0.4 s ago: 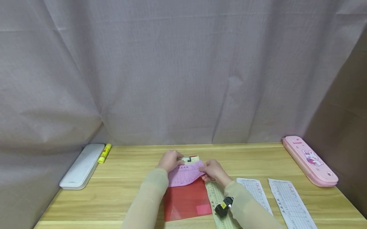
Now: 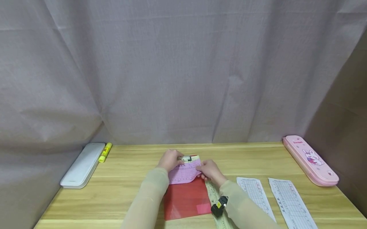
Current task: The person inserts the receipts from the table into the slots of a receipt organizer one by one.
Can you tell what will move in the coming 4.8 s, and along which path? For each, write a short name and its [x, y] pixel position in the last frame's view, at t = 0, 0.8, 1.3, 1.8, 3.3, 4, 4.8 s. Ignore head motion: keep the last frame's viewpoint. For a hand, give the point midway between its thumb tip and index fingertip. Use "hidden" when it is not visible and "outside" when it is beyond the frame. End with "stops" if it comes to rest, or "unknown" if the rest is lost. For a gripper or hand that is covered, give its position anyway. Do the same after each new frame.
right hand: [202, 169] [201, 169] [200, 168] [200, 169] [213, 169] [224, 179] [226, 183]

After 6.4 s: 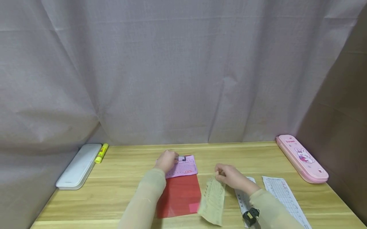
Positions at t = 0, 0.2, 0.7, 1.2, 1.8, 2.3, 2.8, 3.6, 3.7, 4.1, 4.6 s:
yellow receipt: [213, 200] [201, 188] [202, 184] [199, 177] [189, 175] [184, 173] [181, 172] stops
right hand: [221, 175] [223, 172] [223, 170] [221, 169] [210, 169] [204, 169] [200, 168] [198, 168] [199, 168] [194, 169] [195, 168]

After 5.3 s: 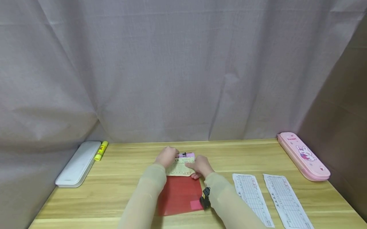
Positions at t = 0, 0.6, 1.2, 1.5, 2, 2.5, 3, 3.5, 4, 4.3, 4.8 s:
white receipt: [251, 198] [251, 198] [251, 198] [251, 198] [251, 198] [251, 198] [251, 198] [251, 198] [256, 205] [255, 204] [237, 195]
right hand: [195, 165] [194, 164] [194, 164] [195, 166] [209, 165] [224, 171] [242, 174] [247, 178] [248, 180] [248, 176] [252, 176]

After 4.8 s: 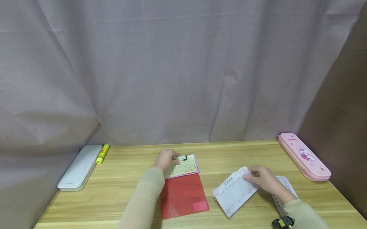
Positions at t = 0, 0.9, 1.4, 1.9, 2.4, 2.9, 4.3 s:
white receipt: [236, 191] [221, 182] [212, 179] [203, 175] [196, 173] [188, 173] [182, 172]
right hand: [252, 177] [241, 173] [232, 172] [223, 170] [216, 168] [207, 168] [196, 169]

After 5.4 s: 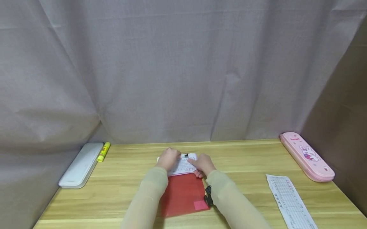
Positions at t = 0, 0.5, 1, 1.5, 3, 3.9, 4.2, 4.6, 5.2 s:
white receipt: [290, 201] [290, 201] [290, 201] [290, 201] [290, 201] [290, 201] [290, 205] [288, 205] [273, 202]
right hand: [197, 164] [198, 164] [198, 167] [209, 166] [260, 174] [289, 181] [288, 182] stops

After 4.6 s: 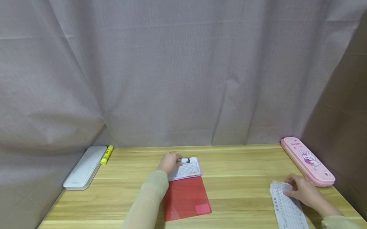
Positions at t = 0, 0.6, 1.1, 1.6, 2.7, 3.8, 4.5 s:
white receipt: [288, 207] [273, 203] [261, 189] [250, 180] [227, 176] [206, 176] [198, 176]
right hand: [289, 186] [288, 187] [284, 184] [274, 177] [250, 173] [228, 173] [219, 174]

